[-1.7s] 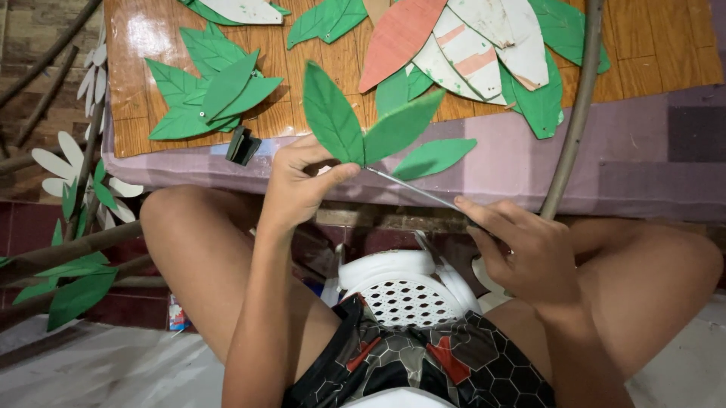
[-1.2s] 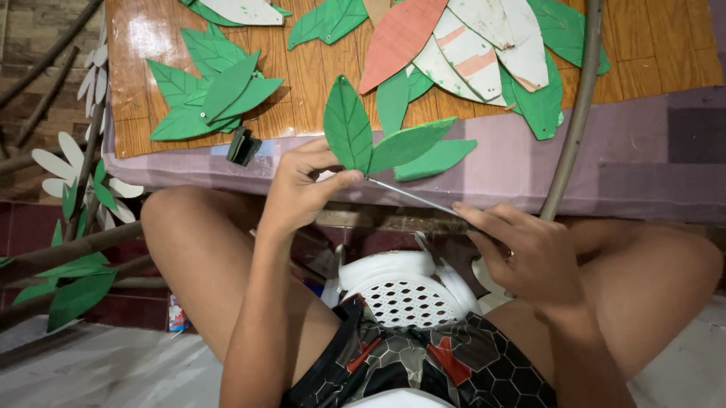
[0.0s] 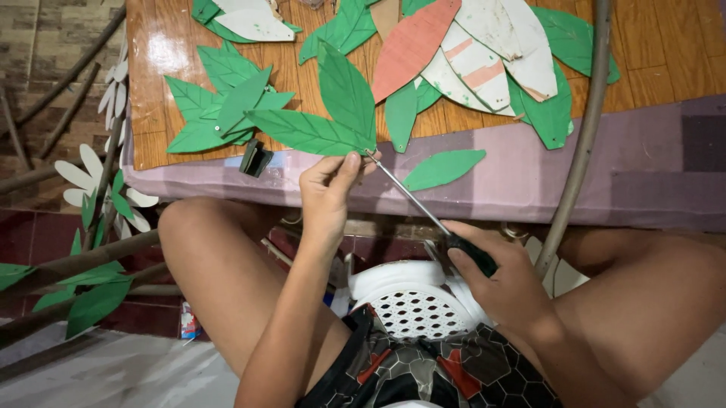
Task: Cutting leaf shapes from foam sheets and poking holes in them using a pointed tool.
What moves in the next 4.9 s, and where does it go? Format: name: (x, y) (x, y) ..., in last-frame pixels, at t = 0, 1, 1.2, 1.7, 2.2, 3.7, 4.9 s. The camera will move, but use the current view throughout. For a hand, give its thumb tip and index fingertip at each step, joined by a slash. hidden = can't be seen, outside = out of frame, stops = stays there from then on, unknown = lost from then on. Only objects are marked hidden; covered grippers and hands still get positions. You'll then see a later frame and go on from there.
green-handled screwdriver: (446, 232) (438, 236) (438, 238) (434, 239) (433, 236) (433, 240) (445, 227)
joined pair of green foam leaves: (335, 119) (335, 129) (337, 128) (322, 124) (317, 139) (330, 146) (322, 166)
left hand: (357, 154)/(366, 157) (360, 160)/(355, 147) (360, 159)/(354, 144) (354, 158)/(353, 151) (354, 163)/(343, 153) (356, 162)/(350, 155) (350, 159)/(344, 150)
right hand: (451, 243)/(443, 215) (454, 253)/(436, 227) (451, 255)/(434, 230) (448, 255)/(432, 230) (446, 254)/(430, 230) (448, 256)/(427, 233) (459, 257)/(474, 236)

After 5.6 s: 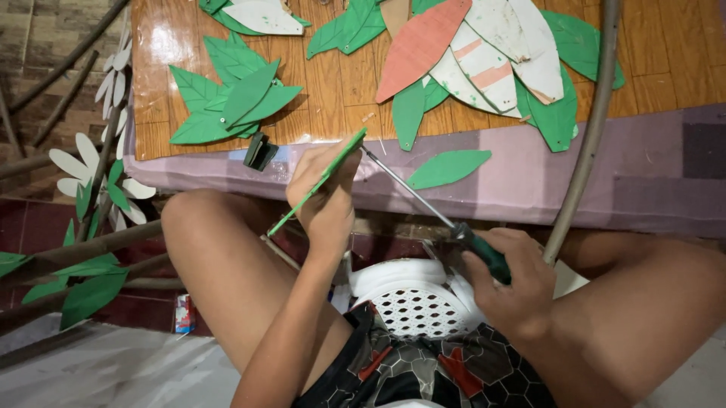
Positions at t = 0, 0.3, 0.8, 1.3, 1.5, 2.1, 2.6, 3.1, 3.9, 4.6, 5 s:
green-handled screwdriver: (451, 227) (454, 230) (466, 226) (463, 232) (455, 242) (459, 249) (461, 234) (447, 242) (449, 228) (457, 226) (454, 233)
joined pair of green foam leaves: (330, 169) (334, 175) (356, 189) (359, 196) (356, 195) (366, 201) (361, 201) (352, 191) (338, 165) (346, 174) (341, 178)
left hand: (359, 155)/(349, 139) (363, 157)/(353, 141) (374, 170)/(365, 151) (372, 173)/(367, 155) (374, 173)/(368, 159) (380, 185)/(370, 162) (367, 185)/(366, 158) (360, 176)/(359, 152) (361, 160)/(360, 142) (352, 161)/(359, 142) (341, 188)/(360, 145)
right hand: (468, 250)/(480, 236) (467, 258)/(478, 237) (480, 244)/(489, 233) (475, 254)/(477, 237) (472, 261)/(465, 264) (474, 254)/(459, 260) (470, 257)/(472, 230) (459, 269)/(461, 253) (463, 265)/(465, 228) (471, 264)/(489, 230) (479, 252)/(461, 246)

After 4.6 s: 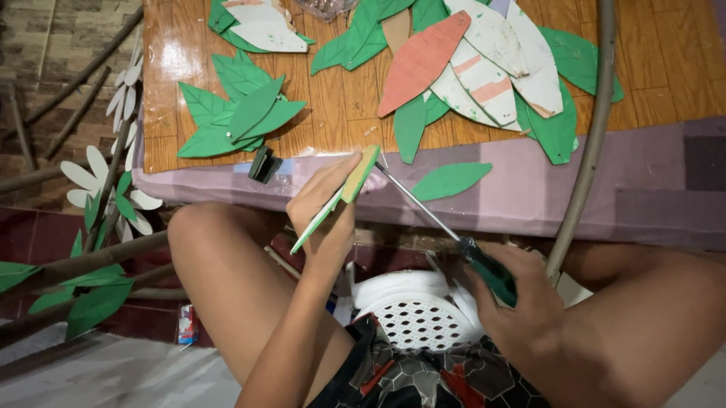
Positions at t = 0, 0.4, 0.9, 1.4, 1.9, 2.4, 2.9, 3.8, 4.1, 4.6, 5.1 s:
green-handled screwdriver: (457, 239) (454, 246) (459, 251) (463, 252) (460, 251) (460, 247) (461, 247) (454, 248) (461, 242) (462, 240) (475, 242)
joined pair of green foam leaves: (346, 189) (342, 192) (352, 198) (364, 201) (359, 206) (359, 203) (367, 205) (350, 206) (353, 207) (342, 210) (379, 258)
left hand: (353, 176)/(359, 159) (342, 203)/(360, 161) (363, 190)/(367, 166) (364, 192)/(373, 171) (362, 190)/(369, 173) (366, 191)/(367, 173) (365, 193)/(375, 174) (353, 190)/(360, 170) (366, 201)/(360, 170) (349, 189)/(354, 172) (374, 220)/(381, 207)
right hand: (472, 278)/(488, 244) (479, 265)/(461, 259) (480, 261)/(462, 259) (479, 267)/(455, 248) (479, 268)/(454, 257) (474, 270)/(471, 248) (470, 264)/(468, 249) (462, 278)/(469, 256) (480, 270)/(480, 242) (476, 262)/(484, 247) (484, 258)/(490, 242)

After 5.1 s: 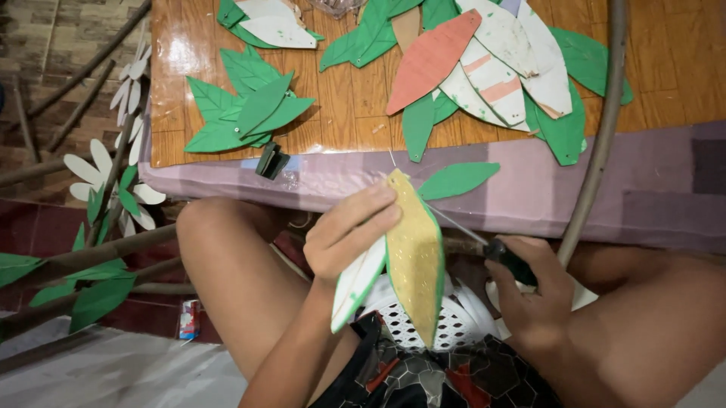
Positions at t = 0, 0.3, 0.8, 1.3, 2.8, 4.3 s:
green-handled screwdriver: (485, 244) (466, 261) (468, 262) (492, 243) (495, 228) (494, 203)
joined pair of green foam leaves: (394, 258) (383, 257) (381, 249) (227, 121) stops
small plain green foam leaf: (264, 104) (264, 104) (264, 104) (264, 104) outside (418, 48)
narrow green foam leaf: hidden hidden hidden hidden (376, 34) (358, 44)
left hand: (391, 221)/(397, 207) (373, 227)/(390, 206) (380, 219)/(387, 199) (259, 123)/(271, 129) (328, 33)/(323, 22) (383, 78)/(358, 68)
right hand: (495, 260)/(501, 244) (482, 288)/(472, 262) (469, 280)/(481, 259) (506, 245)/(486, 261) (497, 249)/(492, 248) (493, 217)/(489, 215)

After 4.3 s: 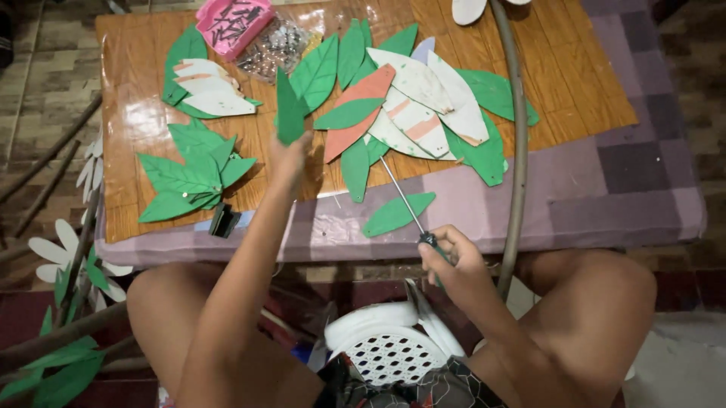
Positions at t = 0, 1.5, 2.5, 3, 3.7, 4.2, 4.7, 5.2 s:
green-handled screwdriver: (422, 232) (450, 207) (428, 225) (452, 220) (425, 228) (420, 230) (437, 218) (443, 218)
narrow green foam leaf: (289, 108) (288, 145) stops
veined green foam leaf with hole: (355, 170) hidden (307, 183) (361, 216) (369, 196) (373, 195) (378, 192) (366, 197)
veined green foam leaf: hidden (373, 134) (366, 241) (407, 182) (392, 177) (402, 181) (418, 186) (421, 187)
left hand: (316, 134)/(294, 127) (351, 154)/(344, 137) (341, 249)/(321, 227) (363, 207)/(377, 218) (374, 231)/(370, 198) (386, 237)/(381, 202) (374, 225)/(376, 211) (373, 229)/(369, 218)
right hand: (422, 245)/(420, 244) (448, 217)/(446, 219) (401, 236)/(403, 238) (426, 226)/(424, 220) (391, 240)/(401, 228) (389, 241)/(402, 231) (413, 221)/(417, 223) (419, 217)/(423, 219)

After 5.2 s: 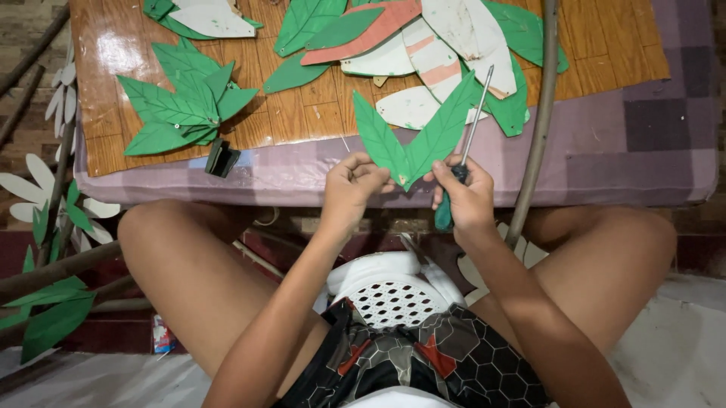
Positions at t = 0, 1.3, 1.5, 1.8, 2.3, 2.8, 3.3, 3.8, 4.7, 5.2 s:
green-handled screwdriver: (462, 165) (439, 175) (437, 178) (436, 174) (461, 165) (553, 150) (568, 151) (547, 148) (476, 124) (355, 47)
veined green foam leaf with hole: (379, 138) (386, 137) (387, 137) (382, 133) (384, 139) (328, 117) (327, 112) (331, 126) (318, 120) (240, 114)
veined green foam leaf: (441, 130) (438, 134) (436, 135) (430, 128) (431, 139) (522, 122) (540, 122) (509, 147) (497, 114) (497, 114)
salmon-pink foam leaf: (368, 35) (368, 35) (368, 35) (368, 35) (368, 35) (368, 35) (368, 35) (368, 35) (368, 35) (345, 45)
left hand: (385, 174)/(381, 162) (393, 178)/(388, 157) (393, 178)/(388, 159) (389, 173)/(383, 156) (385, 178)/(379, 161) (338, 150)/(330, 141) (337, 140)/(329, 131) (335, 162)/(331, 151) (327, 124)/(349, 128) (221, 121)/(288, 125)
right hand: (437, 163)/(439, 166) (405, 184)/(419, 182) (404, 186)/(417, 182) (410, 180)/(417, 182) (437, 167)/(439, 161) (528, 139)/(538, 141) (550, 138)/(557, 144) (525, 148)/(530, 150) (454, 120)/(464, 134) (338, 52)/(340, 37)

